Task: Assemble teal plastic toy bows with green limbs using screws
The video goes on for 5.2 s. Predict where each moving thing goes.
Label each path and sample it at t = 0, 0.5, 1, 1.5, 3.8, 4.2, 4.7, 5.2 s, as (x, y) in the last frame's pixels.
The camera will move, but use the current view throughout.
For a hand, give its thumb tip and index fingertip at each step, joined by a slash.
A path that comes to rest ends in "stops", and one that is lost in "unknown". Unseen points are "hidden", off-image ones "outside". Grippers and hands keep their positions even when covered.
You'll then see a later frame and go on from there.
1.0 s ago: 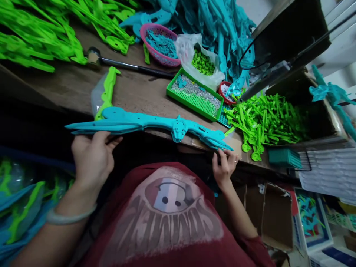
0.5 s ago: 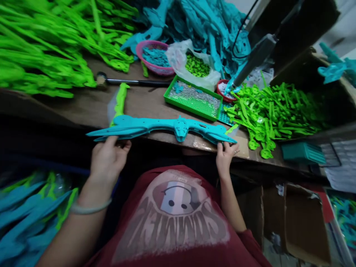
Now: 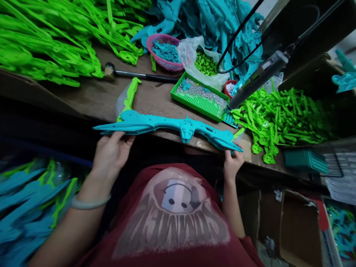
left hand: (131, 128)/(122, 126) (130, 130)/(125, 129) (130, 127)/(121, 126) (132, 128)/(123, 126) (130, 119)/(137, 118) (136, 134)/(130, 130) (124, 125)/(131, 125) (107, 156)/(87, 156)
right hand: (229, 149)/(228, 150) (199, 133)/(198, 120) (191, 135)/(191, 122) (193, 133)/(194, 123) (194, 133)/(195, 123) (194, 133)/(196, 124) (192, 135)/(195, 125) (228, 144)/(231, 136)

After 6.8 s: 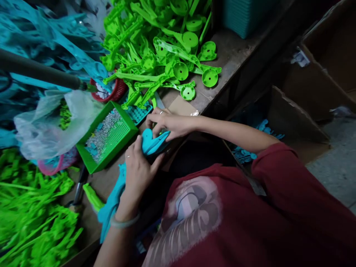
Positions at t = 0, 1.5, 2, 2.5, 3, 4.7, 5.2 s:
teal toy bow with green limbs: (122, 174) (126, 170) (127, 171) (134, 168) (130, 170) (129, 171) (106, 195)
gray electric screwdriver: (36, 70) (43, 105) (29, 111) outside outside (49, 227) outside
left hand: (164, 154)/(140, 135) (135, 184)/(131, 175) (130, 188)/(133, 175) (139, 184)/(138, 175) (134, 184)/(134, 175) (130, 191)/(140, 185) (108, 231)/(123, 216)
right hand: (161, 139)/(158, 141) (20, 156)/(26, 141) (22, 155)/(22, 143) (35, 215)/(9, 211) outside/(46, 178) (73, 224)/(101, 210) (19, 178)/(4, 173)

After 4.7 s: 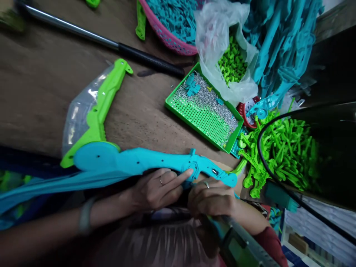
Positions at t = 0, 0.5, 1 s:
teal toy bow with green limbs: (188, 165) (180, 179) (174, 194)
gray electric screwdriver: (239, 245) (281, 179) hidden
left hand: (178, 191)/(180, 190) (70, 195)/(94, 181) (84, 212)/(101, 192)
right hand: (202, 227)/(197, 220) (248, 150)/(254, 135) (87, 174)/(110, 149)

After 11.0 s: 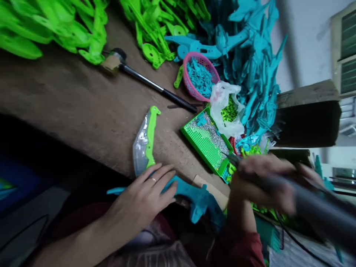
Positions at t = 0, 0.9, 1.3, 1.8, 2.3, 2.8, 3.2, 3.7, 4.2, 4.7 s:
teal toy bow with green limbs: (197, 200) (201, 193) (201, 197) (179, 184) (200, 194) (203, 195) (200, 196) (186, 189) (185, 185) (183, 180)
gray electric screwdriver: (300, 200) (249, 133) (266, 144) (246, 213) (276, 175) (249, 134) (271, 190) (251, 223) (307, 192) (279, 172)
left hand: (173, 189)/(178, 182) (175, 186)/(180, 175) (175, 184)/(178, 176) (177, 183)/(176, 178) (174, 184)/(178, 176) (174, 184)/(183, 176) (179, 184)/(184, 177) (179, 186)/(184, 180) unknown
right hand: (266, 164)/(260, 153) (230, 126)/(234, 123) (246, 137)/(249, 130) (202, 203)/(208, 183) (240, 155)/(245, 146) (229, 127)/(232, 124) (244, 180)/(252, 164) (204, 213)/(210, 190) (280, 181)/(280, 173) (261, 167)/(260, 160)

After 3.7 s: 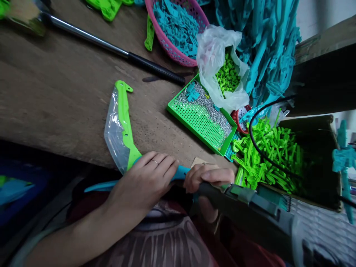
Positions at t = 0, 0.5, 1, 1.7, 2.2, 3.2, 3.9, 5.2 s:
teal toy bow with green limbs: (182, 174) (181, 170) (179, 166) (178, 170) (178, 170) (179, 162) (182, 163) (175, 163)
gray electric screwdriver: (253, 215) (333, 170) (291, 147) (286, 164) (278, 157) (294, 162) (292, 162) (298, 168)
right hand: (196, 205)/(201, 179) (294, 158)/(295, 149) (269, 143)/(268, 134) (266, 154)/(272, 149) (262, 148)/(263, 144) (270, 155)/(269, 147) (268, 154)/(265, 147) (269, 150)/(276, 145)

